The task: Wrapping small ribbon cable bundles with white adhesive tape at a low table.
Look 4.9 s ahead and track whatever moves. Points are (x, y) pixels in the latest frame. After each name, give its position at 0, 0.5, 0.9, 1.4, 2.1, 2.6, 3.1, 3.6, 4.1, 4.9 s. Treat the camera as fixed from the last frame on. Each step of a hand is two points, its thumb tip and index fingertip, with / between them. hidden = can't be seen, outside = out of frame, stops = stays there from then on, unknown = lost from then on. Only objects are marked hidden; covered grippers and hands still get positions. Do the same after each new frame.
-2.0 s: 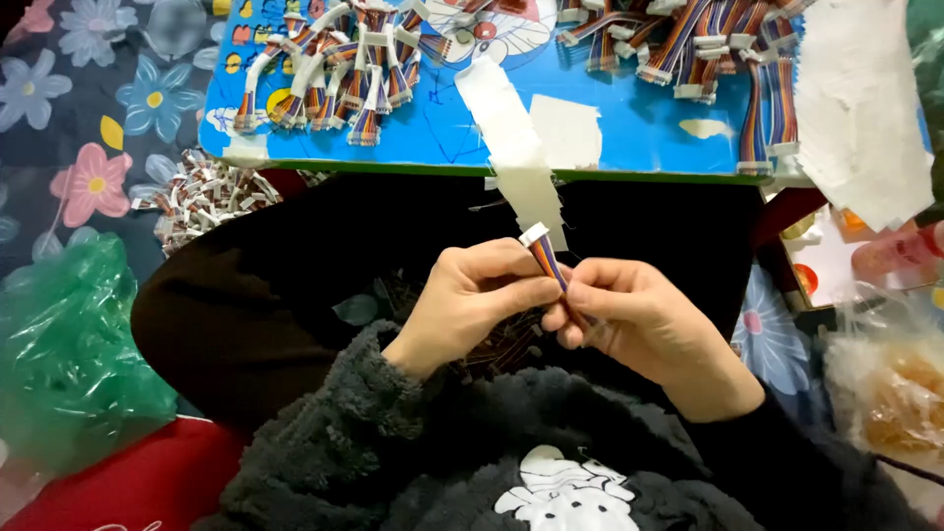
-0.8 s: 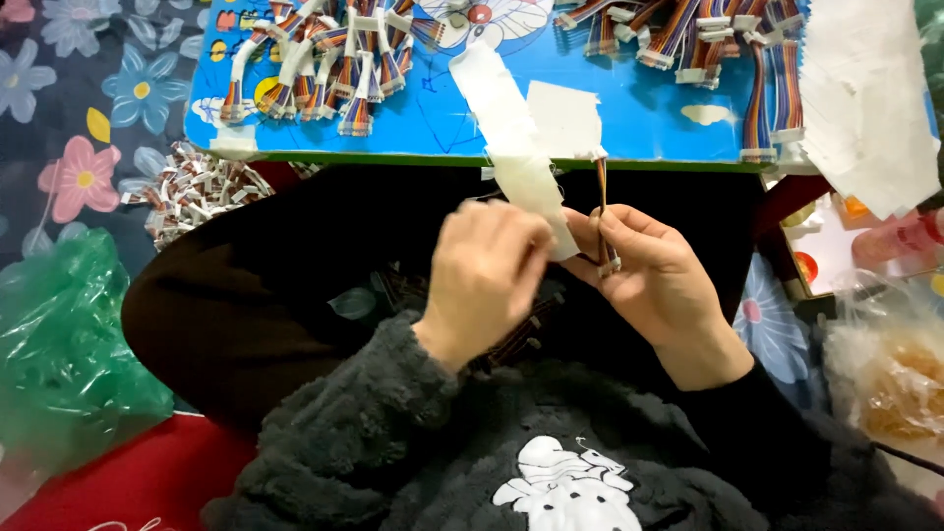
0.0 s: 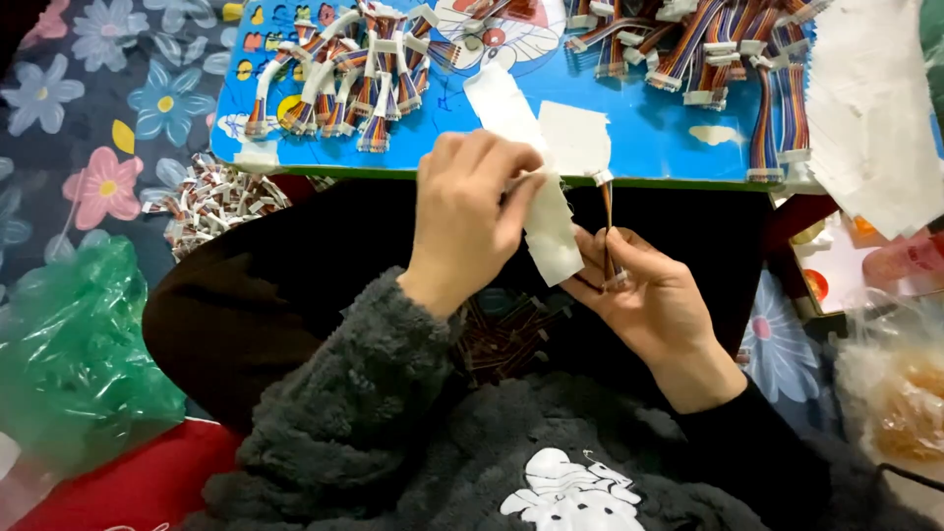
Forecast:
multicolored ribbon cable with white connectors: (609, 229) (615, 228) (604, 203) (605, 192) (646, 176) (587, 213) (536, 229) (546, 251) (553, 276) (539, 284)
small piece of white tape: hidden hidden hidden hidden hidden (536, 255) (527, 249) (539, 232) (550, 275) (539, 284)
left hand: (546, 175)/(539, 166) (552, 178)/(549, 166) (552, 179)/(548, 171) (561, 178)/(547, 176) (574, 278)/(567, 255) (526, 256)/(520, 229) (540, 239)/(524, 253) (494, 245)/(523, 273) (538, 300)/(541, 286) (538, 286)/(518, 283)
right hand: (620, 230)/(612, 240) (623, 234)/(616, 241) (611, 201)/(602, 218) (614, 191)/(607, 205) (655, 193)/(642, 204) (603, 230)/(586, 227) (559, 260)/(539, 240) (567, 269)/(572, 260) (569, 293)/(559, 279) (551, 295)/(543, 271)

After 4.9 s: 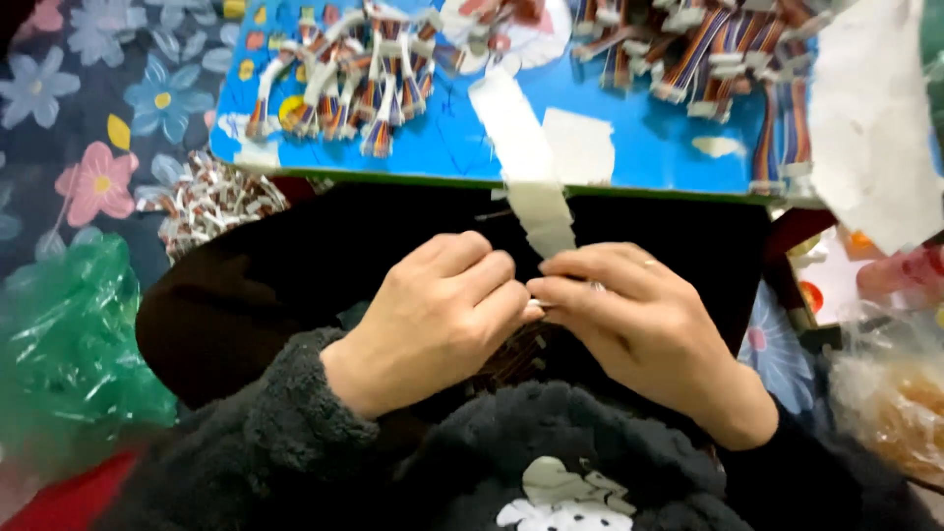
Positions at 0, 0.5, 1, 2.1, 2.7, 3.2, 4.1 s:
multicolored ribbon cable with white connectors: (537, 301) (422, 118) hidden hidden hidden hidden hidden
multicolored ribbon cable with white connectors: hidden hidden (605, 174) (594, 187) (608, 194) (599, 231) (562, 237)
left hand: (535, 303)/(514, 300) (431, 80)/(423, 100) (558, 157)/(550, 94) (541, 152)/(539, 149) (550, 156)/(535, 151) (538, 272)/(512, 260) (565, 253)/(543, 276)
right hand: (549, 312)/(541, 287) (664, 100)/(648, 80) (616, 212)/(611, 207) (598, 207)/(583, 197) (603, 198)/(590, 204) (608, 254)/(580, 246) (574, 262)/(558, 238)

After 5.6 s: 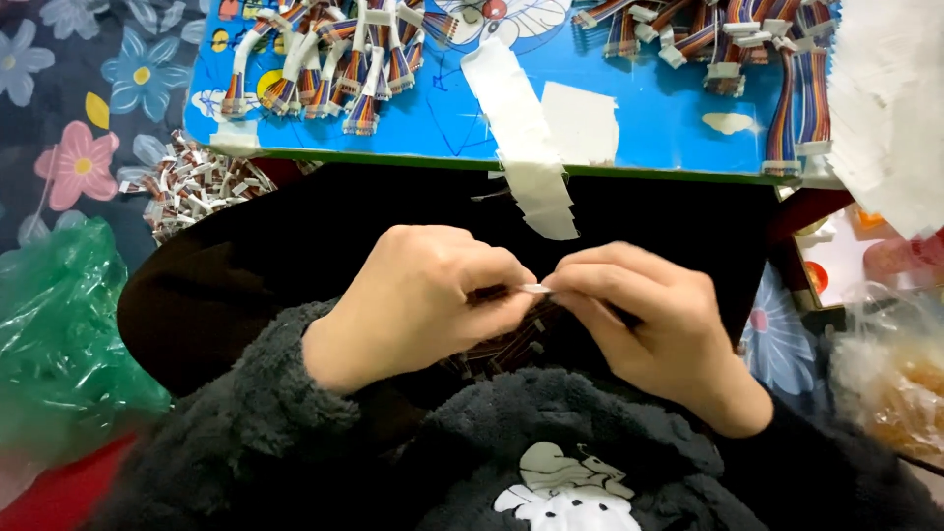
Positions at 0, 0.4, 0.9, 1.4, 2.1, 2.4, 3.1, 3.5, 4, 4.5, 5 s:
multicolored ribbon cable with white connectors: (537, 291) (549, 295) (545, 262) (474, 158) (375, 14) stops
multicolored ribbon cable with white connectors: hidden hidden hidden hidden (562, 217) (530, 255) (559, 232) (555, 268) (611, 218) (607, 217) (616, 211)
small piece of white tape: (535, 289) (548, 295) (537, 257) hidden hidden hidden hidden hidden hidden hidden hidden
left hand: (521, 296)/(514, 292) (535, 291)/(524, 286) (544, 276)/(564, 277) (434, 44)/outside (583, 189)/(580, 176) (578, 180)/(535, 207) (573, 184)/(560, 178) (544, 273)/(550, 270) (554, 231)/(552, 215) (570, 220)/(559, 204) (577, 220)/(566, 221)
right hand: (569, 299)/(555, 285) (578, 299)/(559, 282) (558, 279)/(533, 303) (675, 58)/(679, 17) (567, 187)/(556, 192) (550, 259)/(517, 266) (567, 244)/(536, 269) (570, 278)/(540, 289) (627, 217)/(606, 232) (623, 221)/(605, 235) (630, 217)/(612, 231)

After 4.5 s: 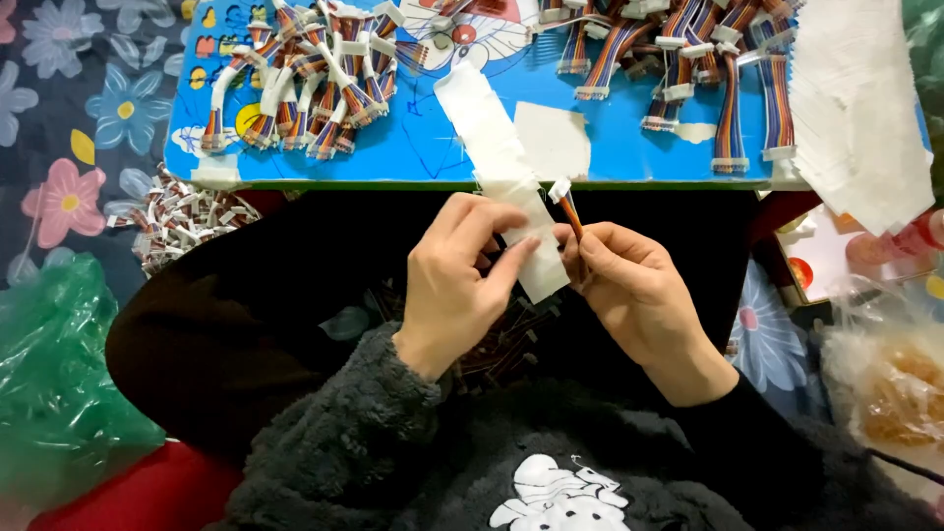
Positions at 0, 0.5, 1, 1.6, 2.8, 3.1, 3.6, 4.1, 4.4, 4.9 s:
multicolored ribbon cable with white connectors: (577, 233) (584, 227) (615, 236) (552, 269) (547, 311) (535, 309) (534, 309) (528, 266) hidden hidden
small piece of white tape: (541, 271) (552, 264) (551, 327) (555, 296) (546, 309) (537, 309) (535, 309) (531, 272) hidden hidden
left hand: (540, 239)/(527, 225) (547, 239)/(536, 240) (531, 324)/(519, 305) (554, 291)/(547, 297) (536, 334)/(535, 326) (518, 314)/(516, 314) (522, 297)/(515, 293) (511, 259)/(524, 256) (352, 41)/outside (521, 207)/(525, 128)
right hand: (591, 236)/(576, 251) (598, 231)/(582, 246) (628, 253)/(603, 260) (563, 296)/(550, 269) (563, 325)/(541, 303) (552, 332)/(546, 308) (565, 304)/(544, 299) (558, 282)/(541, 277) (588, 72)/(564, 83) (582, 284)/(560, 224)

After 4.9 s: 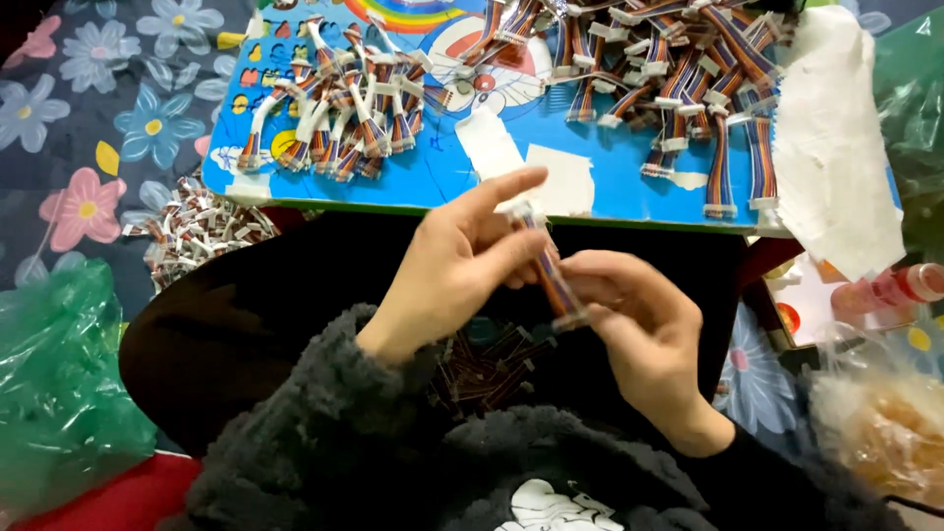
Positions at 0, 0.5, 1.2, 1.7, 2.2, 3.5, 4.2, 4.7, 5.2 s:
multicolored ribbon cable with white connectors: (547, 267) (541, 338) (588, 262) (621, 258) (591, 274) (570, 336) (547, 340) (546, 344) (540, 318)
small piece of white tape: hidden hidden (556, 286) (583, 397) (569, 317) (567, 333) (547, 340) (546, 344) hidden
left hand: (540, 246)/(547, 172) (542, 331)/(567, 311) (553, 263)/(550, 255) (566, 378)/(553, 360) (551, 328)/(554, 326) (554, 355)/(553, 351) (527, 339)/(531, 335) (546, 336)/(529, 336) (558, 333)/(572, 315)
right hand: (592, 322)/(574, 263) (557, 343)/(533, 347) (601, 274)/(579, 264) (635, 275)/(612, 263) (602, 293)/(591, 274) (577, 357)/(577, 322) (575, 351)/(558, 330) (567, 344)/(557, 334) (568, 336)/(537, 310)

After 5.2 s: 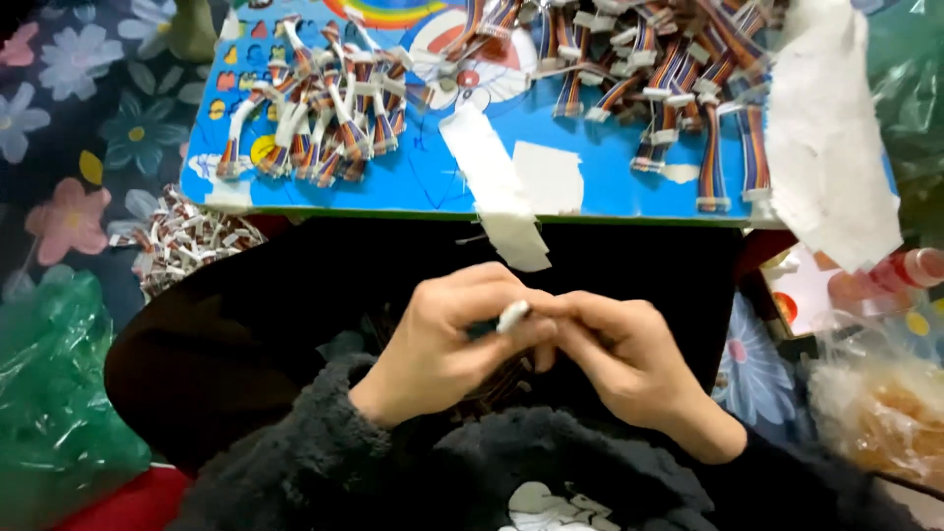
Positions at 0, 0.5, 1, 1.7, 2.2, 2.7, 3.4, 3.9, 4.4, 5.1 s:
multicolored ribbon cable with white connectors: hidden hidden (535, 215) (529, 302) (533, 312) (568, 222) (593, 228) (582, 256) (537, 274) (533, 303)
small piece of white tape: hidden hidden hidden hidden hidden (532, 251) (568, 395) (547, 308) (529, 291) (524, 292)
left hand: (543, 332)/(557, 313) (409, 51)/outside (512, 195)/(525, 157) (531, 271)/(538, 237) (524, 320)/(526, 320) (510, 236)/(514, 223) (548, 368)/(542, 358) (518, 317)/(526, 314) (543, 288)/(514, 302) (521, 317)/(528, 318)
right hand: (555, 333)/(523, 307) (565, 78)/(545, 78) (577, 261)/(570, 242) (546, 305)/(515, 332) (547, 323)/(520, 345) (582, 230)/(558, 236) (609, 238)/(583, 237) (594, 271)/(565, 273) (570, 304)/(533, 284) (549, 322)/(546, 312)

